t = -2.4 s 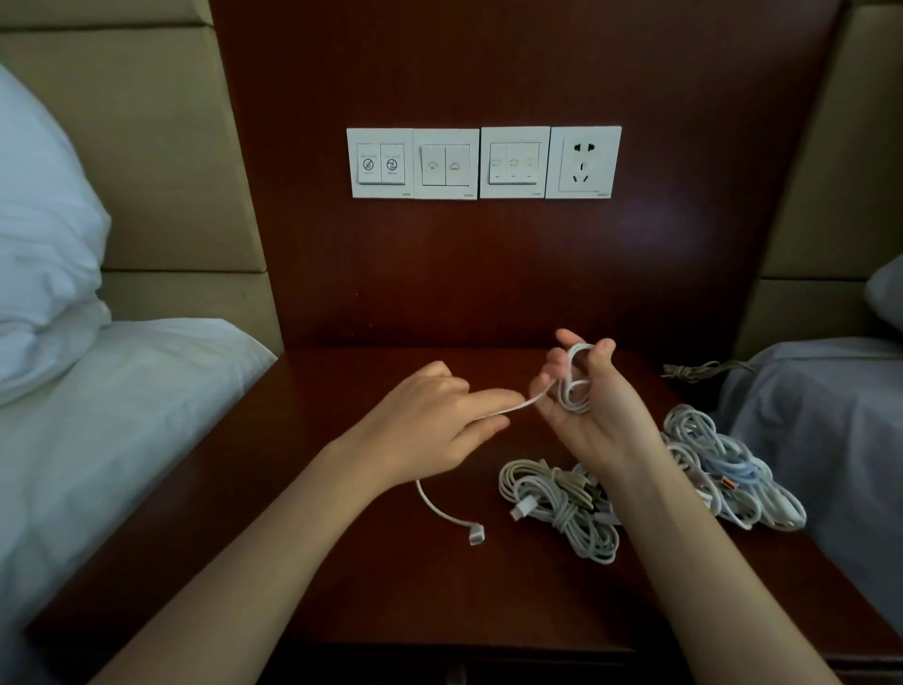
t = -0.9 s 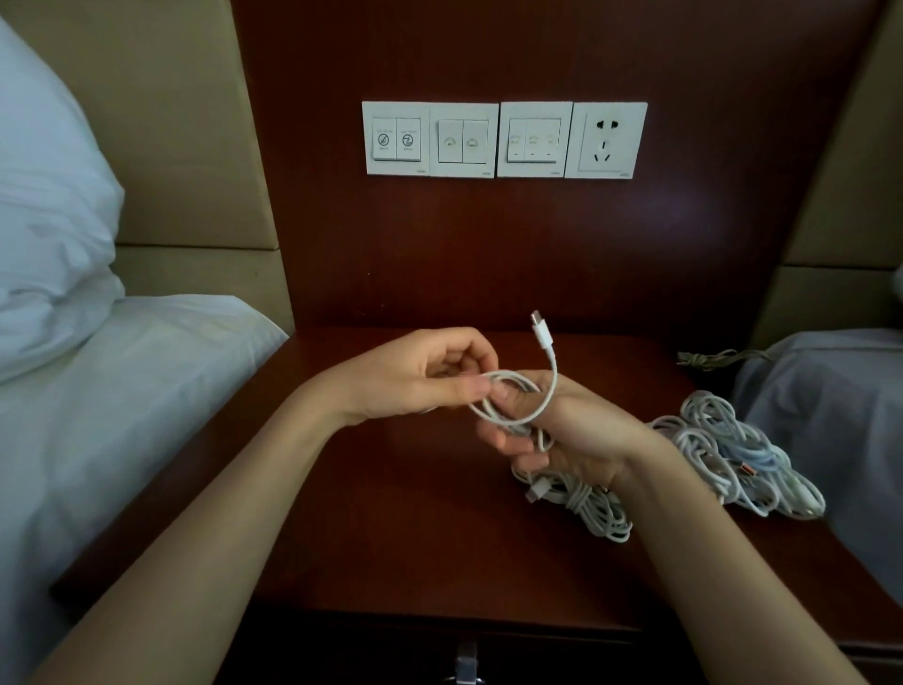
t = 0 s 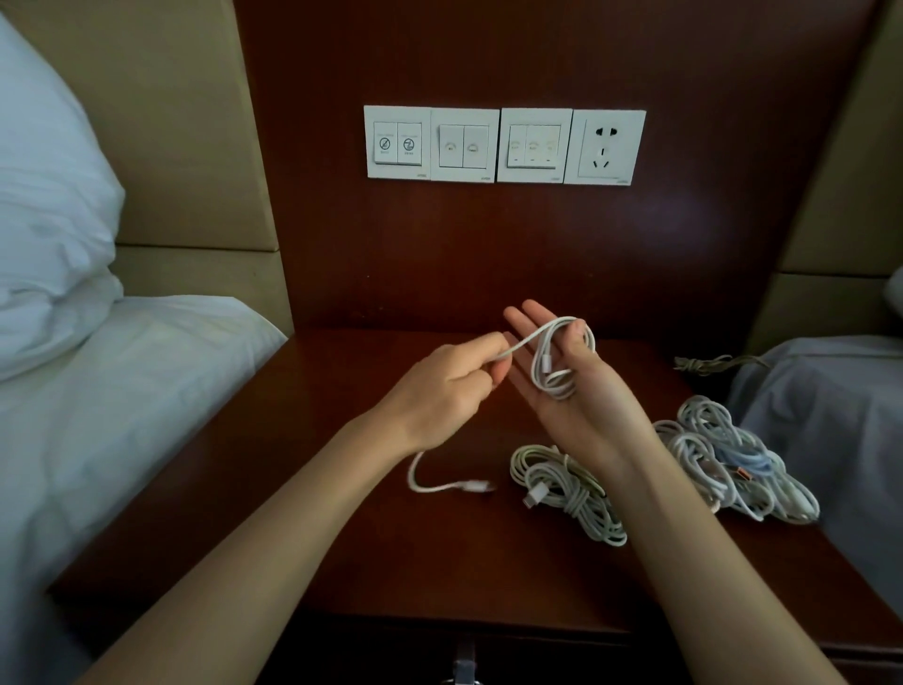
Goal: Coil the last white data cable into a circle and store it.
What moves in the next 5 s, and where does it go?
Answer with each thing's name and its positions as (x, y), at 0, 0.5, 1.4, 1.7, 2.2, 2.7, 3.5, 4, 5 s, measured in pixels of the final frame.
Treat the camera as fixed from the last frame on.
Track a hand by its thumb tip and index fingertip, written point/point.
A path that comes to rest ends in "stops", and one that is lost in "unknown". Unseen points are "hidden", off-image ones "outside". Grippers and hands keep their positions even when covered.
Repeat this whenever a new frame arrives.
white data cable: (560, 354) (592, 356) (525, 414) (519, 399) (505, 409) (501, 400) (563, 358) (552, 370) (511, 380)
left hand: (498, 369)/(496, 383) (512, 369)/(510, 386) (546, 410)/(528, 396) (547, 402)/(528, 367) (535, 396)/(517, 387) (504, 374)/(508, 386) (506, 360)/(501, 389) (517, 351)/(517, 388) (505, 342)/(505, 352)
right hand: (567, 318)/(522, 301) (605, 316)/(583, 302) (521, 340)/(486, 375) (520, 327)/(484, 389) (471, 445)/(453, 398) (465, 392)/(467, 419) (568, 320)/(519, 321) (533, 340)/(505, 353) (526, 343)/(476, 400)

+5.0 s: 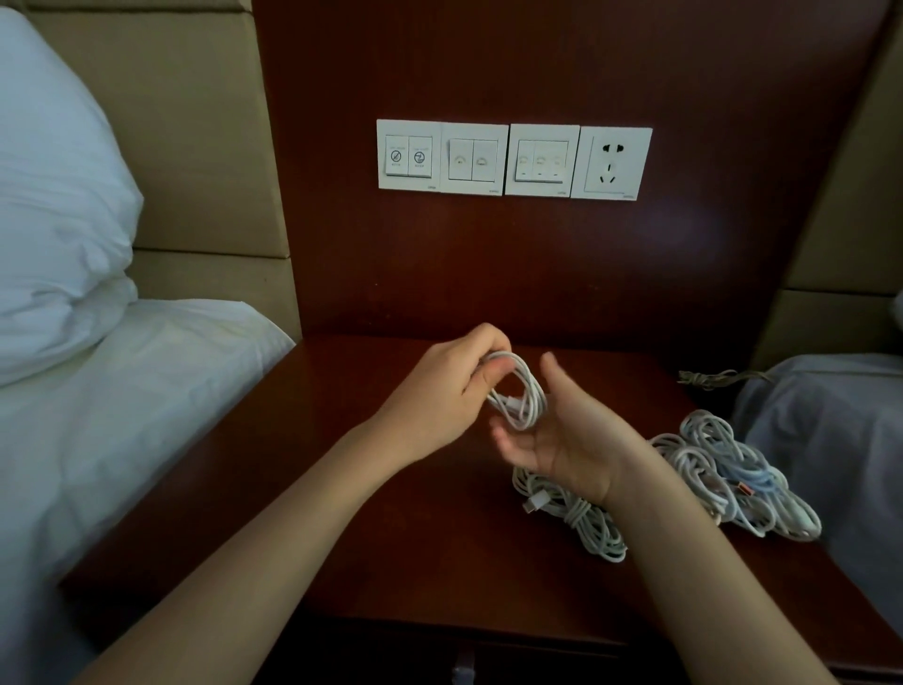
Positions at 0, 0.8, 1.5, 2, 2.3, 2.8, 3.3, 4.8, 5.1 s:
white data cable: (515, 390) (502, 373) (504, 390) (506, 396) (497, 392) (521, 359) (534, 359) (497, 398) (513, 367)
left hand: (510, 353)/(509, 363) (491, 336)/(496, 369) (499, 354)/(502, 397) (500, 372)/(507, 378) (495, 349)/(491, 369) (503, 349)/(519, 354) (532, 360)/(537, 382) (502, 358)/(498, 385) (504, 349)/(509, 375)
right hand: (530, 354)/(480, 409) (525, 349)/(507, 401) (527, 357)/(530, 383) (517, 357)/(531, 386) (506, 349)/(518, 382) (536, 335)/(528, 356) (552, 351)/(542, 367) (509, 350)/(513, 384) (529, 341)/(510, 365)

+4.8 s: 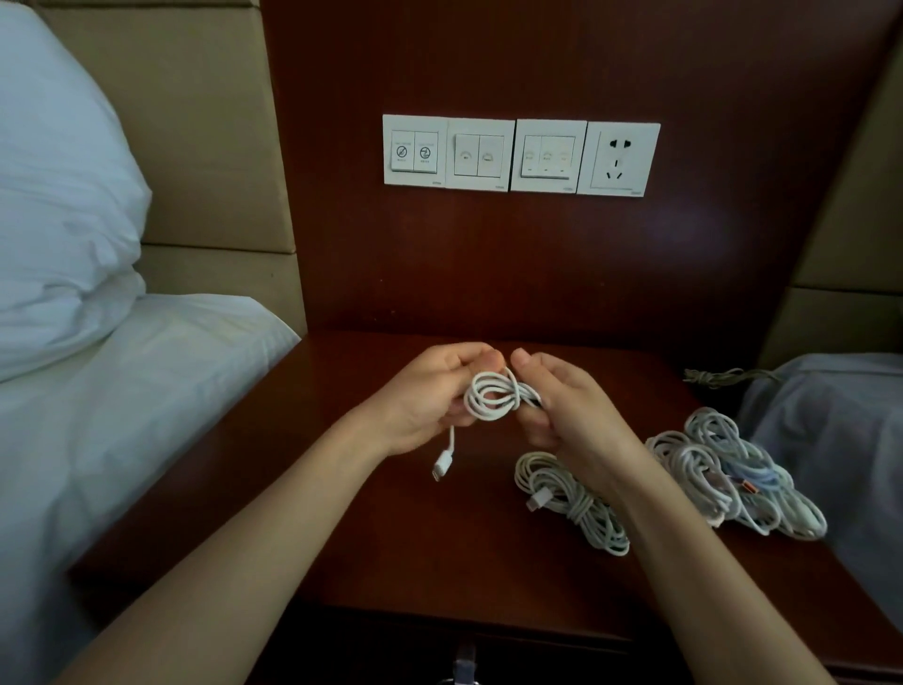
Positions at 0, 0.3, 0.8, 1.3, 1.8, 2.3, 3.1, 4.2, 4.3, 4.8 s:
white data cable: (501, 394) (517, 363) (527, 369) (491, 394) (506, 395) (500, 393) (509, 391) (493, 404) (493, 401) (494, 396)
left hand: (506, 354)/(502, 381) (508, 345)/(513, 371) (514, 363)/(515, 396) (473, 383)/(487, 399) (498, 387)/(518, 401) (490, 392)/(480, 397) (483, 382)/(497, 398) (481, 406)/(485, 425) (480, 405)/(486, 425) (485, 398)/(477, 380)
right hand: (513, 345)/(517, 379) (533, 337)/(514, 361) (554, 341)/(544, 378) (472, 408)/(501, 402) (465, 435)/(488, 377) (483, 412)/(476, 372) (496, 397)/(500, 392) (487, 409)/(488, 368) stops

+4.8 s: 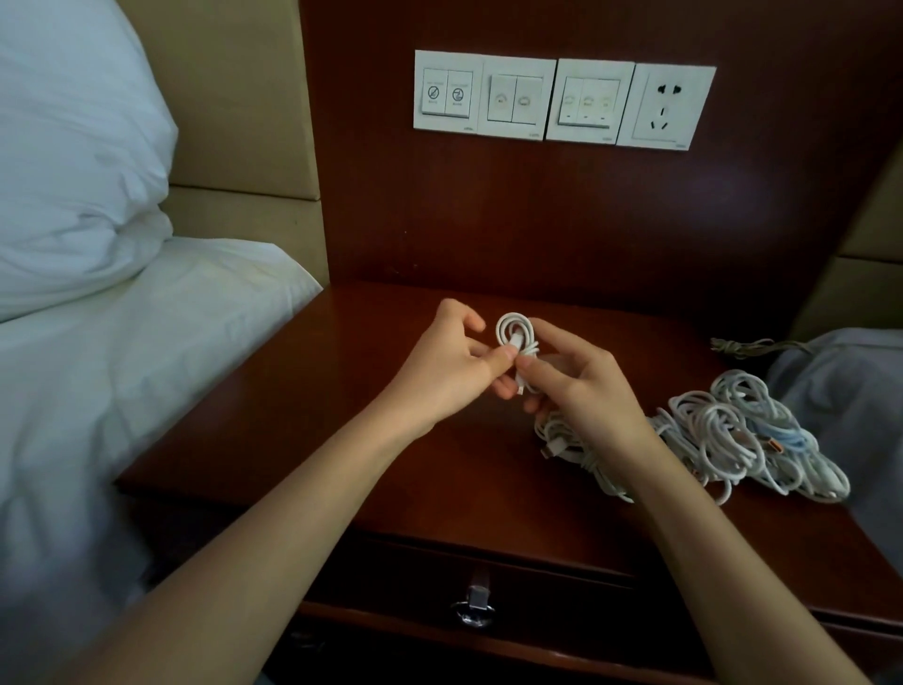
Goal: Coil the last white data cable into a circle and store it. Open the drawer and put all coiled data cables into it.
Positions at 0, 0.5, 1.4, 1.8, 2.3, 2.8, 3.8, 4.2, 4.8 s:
white data cable: (519, 346) (512, 349) (536, 344) (535, 352) (513, 363) (536, 366) (620, 410) (617, 404) (617, 404)
left hand: (510, 347)/(503, 330) (510, 339)/(511, 341) (513, 321)/(531, 321) (525, 331)/(539, 329) (531, 349)/(524, 331) (543, 348)/(546, 334) (606, 364)/(585, 408) (565, 387)/(574, 395) (461, 594)/(480, 535)
right hand: (514, 354)/(513, 312) (505, 358)/(496, 317) (550, 345)/(560, 343) (559, 331)/(557, 344) (547, 345)/(542, 350) (549, 365)/(546, 335) (627, 416)/(632, 371) (596, 452)/(583, 430) (550, 650)/(538, 558)

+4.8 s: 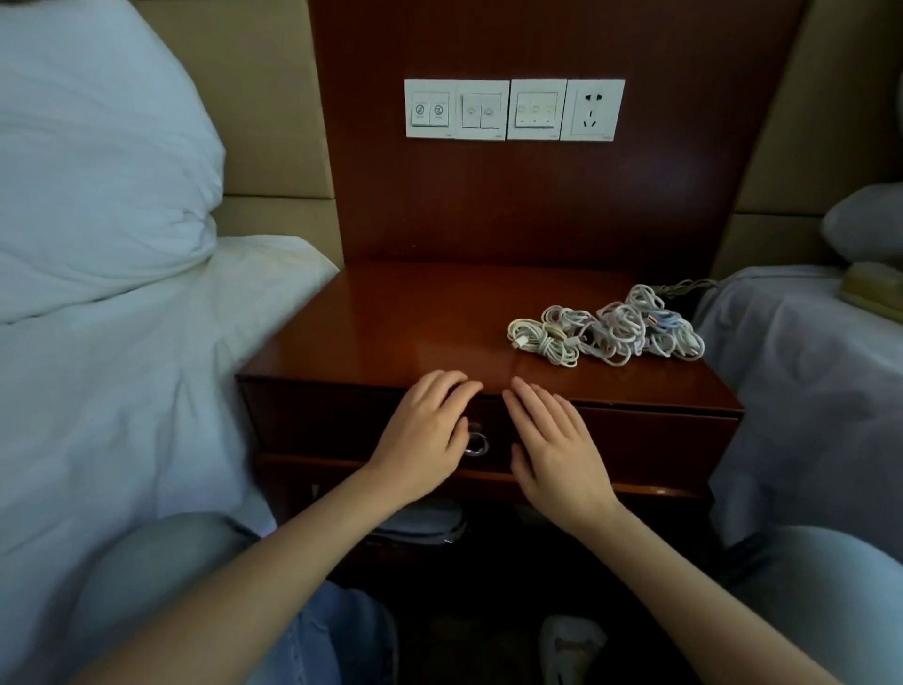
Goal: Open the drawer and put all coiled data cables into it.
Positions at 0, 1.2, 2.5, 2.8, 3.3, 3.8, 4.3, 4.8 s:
grey-white coiled USB cable: (547, 342) (547, 342) (540, 343) (546, 343) (624, 444) (688, 531) (715, 542) (715, 542)
cream coiled cable: (538, 328) (538, 328) (538, 328) (538, 328) (538, 328) (538, 328) (538, 328) (549, 345)
wooden drawer with ring pull: (476, 431) (471, 476) (460, 597) stops
left hand: (462, 415)/(472, 388) (465, 471)/(462, 501) (522, 341)/(517, 312) (520, 317)/(515, 316) (595, 403)/(597, 404) (662, 508)/(655, 510) (610, 373)/(618, 371) (540, 348)/(531, 333)
right hand: (518, 443)/(510, 401) (497, 458)/(501, 449) (552, 365)/(552, 347) (565, 361)/(563, 337) (618, 495)/(617, 406) (668, 552)/(645, 488) (624, 463)/(615, 438) (597, 414)/(587, 391)

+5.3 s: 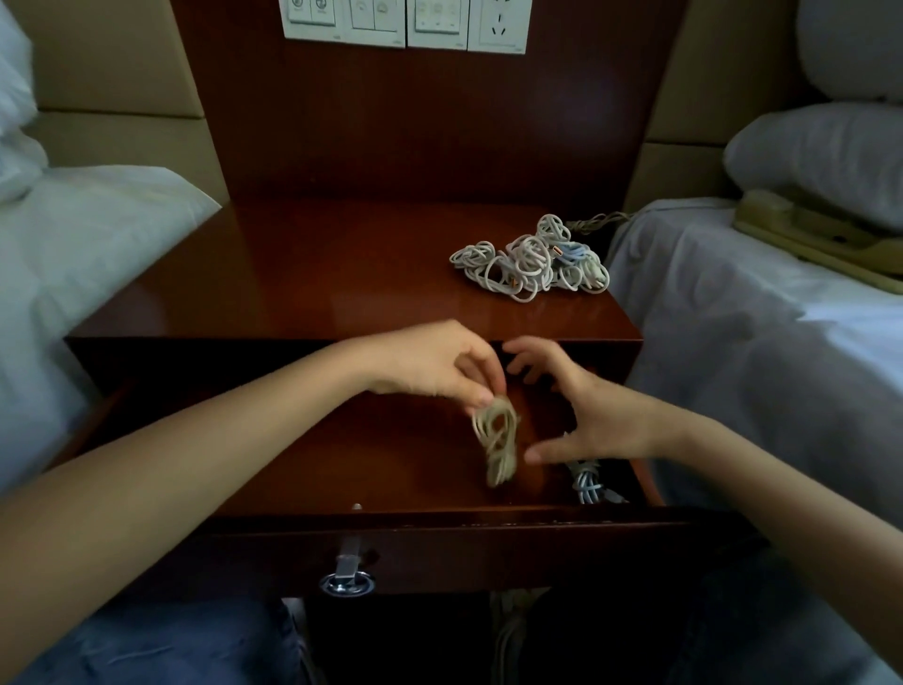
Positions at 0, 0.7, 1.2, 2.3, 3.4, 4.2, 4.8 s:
white data cable: (473, 256) (473, 256) (473, 256) (498, 467) (523, 477) (517, 474) (517, 474)
cream coiled cable: (497, 441) (543, 477) stops
loosely coiled white cable: (504, 278) (504, 278) (504, 278) (504, 278) (504, 278) (493, 280) (478, 464)
left hand: (487, 401)/(502, 394) (546, 478)/(536, 449) (509, 309)/(510, 304) (492, 487)/(502, 463) (507, 443)/(507, 424) (473, 271)/(473, 280) (468, 442)/(469, 438)
right hand: (517, 461)/(497, 357) (528, 497)/(524, 437) (521, 441)/(513, 404) (497, 489)/(480, 410) (522, 505)/(499, 438) (510, 485)/(486, 424) (507, 509)/(479, 399)

